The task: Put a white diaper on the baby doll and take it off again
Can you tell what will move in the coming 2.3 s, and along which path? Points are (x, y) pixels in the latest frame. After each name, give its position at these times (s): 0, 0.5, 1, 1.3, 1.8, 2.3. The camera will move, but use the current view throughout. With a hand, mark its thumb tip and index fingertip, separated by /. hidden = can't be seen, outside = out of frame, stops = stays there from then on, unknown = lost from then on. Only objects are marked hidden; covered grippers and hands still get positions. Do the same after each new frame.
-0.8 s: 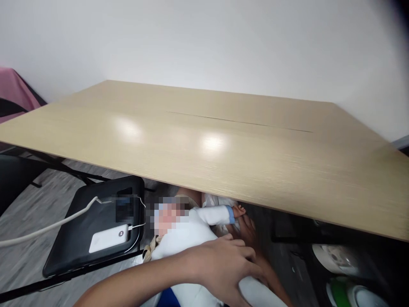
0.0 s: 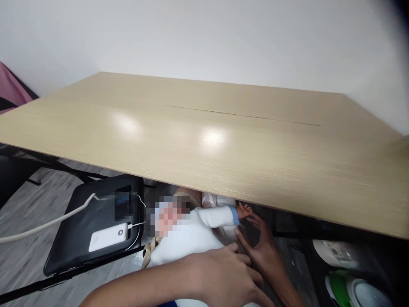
baby doll in white outfit: (201, 264) (202, 274) (205, 278) (201, 289) (264, 238) (237, 151)
left hand: outside outside (163, 272)/(161, 247) (155, 299)/(157, 236) (188, 178)/(197, 155) (198, 142)/(195, 128)
right hand: (239, 225)/(248, 213) (218, 229)/(209, 209) (219, 228)/(210, 219) (244, 243)/(229, 228) (282, 180)/(283, 181) (266, 150)/(267, 149)

